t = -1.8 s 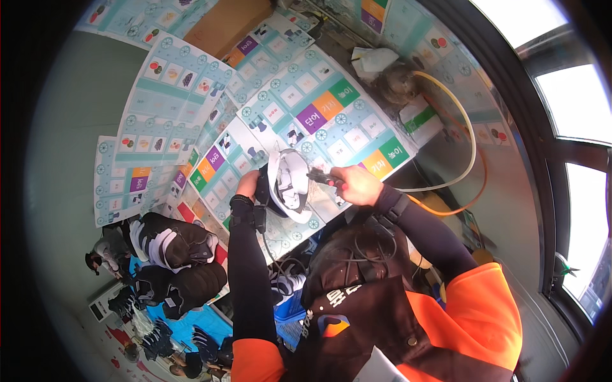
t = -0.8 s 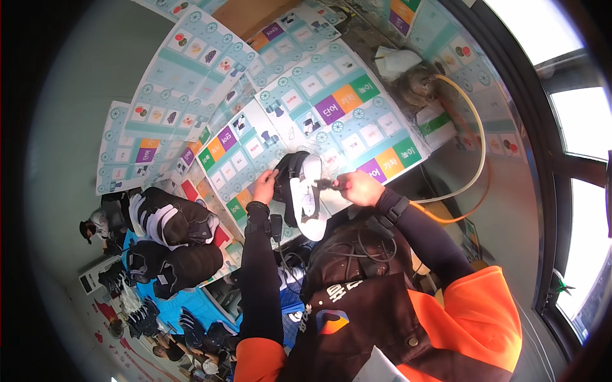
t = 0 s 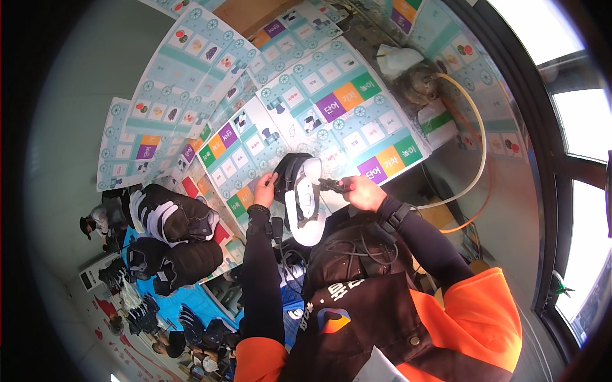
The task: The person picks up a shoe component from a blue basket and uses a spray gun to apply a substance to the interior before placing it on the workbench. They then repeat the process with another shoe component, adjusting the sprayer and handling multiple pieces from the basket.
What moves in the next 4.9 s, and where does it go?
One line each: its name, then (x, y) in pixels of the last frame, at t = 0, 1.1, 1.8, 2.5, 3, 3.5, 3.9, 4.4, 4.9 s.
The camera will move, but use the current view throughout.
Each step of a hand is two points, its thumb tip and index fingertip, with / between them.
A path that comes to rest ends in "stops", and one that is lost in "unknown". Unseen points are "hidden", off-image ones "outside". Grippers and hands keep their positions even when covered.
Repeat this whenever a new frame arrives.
black shoe upper with white lining: (300, 194) (301, 194) (293, 174) (251, 156) (283, 149) (283, 150) (282, 150) (282, 150) (261, 119)
black spray gun with hoses: (334, 186) (335, 204) (365, 158) (358, 154) (343, 166) (343, 157) (344, 163) (341, 161) (349, 153)
left hand: (276, 174)/(276, 177) (276, 173)/(277, 177) (297, 179)/(292, 174) (275, 152)/(272, 144) (312, 137)/(310, 135) (312, 138)/(309, 135) (313, 138)/(309, 135) (314, 139)/(309, 135) (285, 138)/(287, 124)
right hand: (346, 191)/(343, 193) (347, 212)/(346, 210) (365, 173)/(366, 167) (365, 173)/(363, 167) (357, 170)/(353, 171) (356, 164)/(355, 165) (357, 166)/(355, 169) (356, 166)/(355, 166) (358, 172)/(352, 163)

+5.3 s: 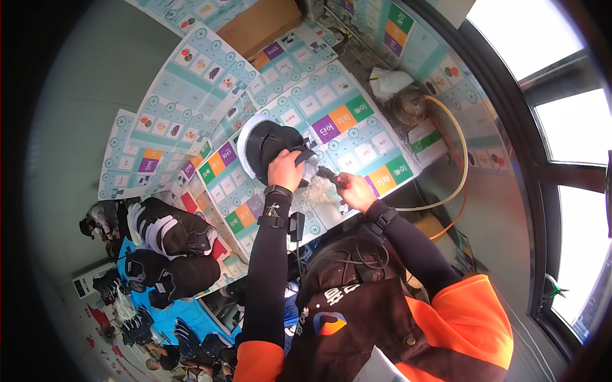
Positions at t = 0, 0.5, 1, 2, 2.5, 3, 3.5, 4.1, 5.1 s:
black shoe upper with white lining: (274, 149) (270, 158) (269, 158) (270, 157) (269, 164) (266, 184) (265, 190) (265, 190) (285, 181)
black spray gun with hoses: (329, 176) (327, 180) (326, 180) (327, 180) (325, 186) (322, 193) (318, 197) (316, 202) (371, 157)
left hand: (301, 159)/(302, 154) (298, 167)/(296, 160) (298, 168)/(296, 161) (298, 168)/(296, 160) (296, 176)/(291, 168) (292, 201)/(284, 193) (286, 209)/(280, 200) (286, 207)/(280, 199) (248, 204)/(249, 194)
right hand: (340, 186)/(339, 186) (338, 188)/(336, 188) (336, 186)/(336, 187) (337, 187)/(335, 187) (336, 193)/(335, 194) (333, 200)/(333, 200) (330, 203)/(332, 204) (329, 208)/(332, 208) (323, 164)/(328, 178)

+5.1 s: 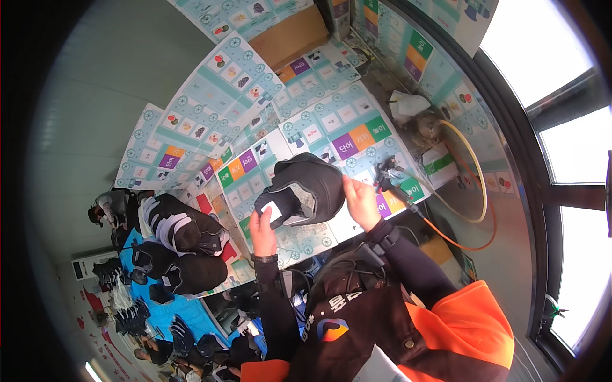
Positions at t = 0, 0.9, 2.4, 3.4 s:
black shoe upper with white lining: (304, 191) (301, 182) (301, 173) (303, 174)
black spray gun with hoses: (387, 175) (386, 172) (370, 186) (372, 189)
left hand: (267, 209)/(268, 200) (274, 187)/(278, 189) (269, 176)/(271, 171) (276, 172)/(278, 165)
right hand: (342, 178)/(345, 191) (393, 184)/(393, 173) (390, 198)/(386, 191) (393, 197)/(388, 190)

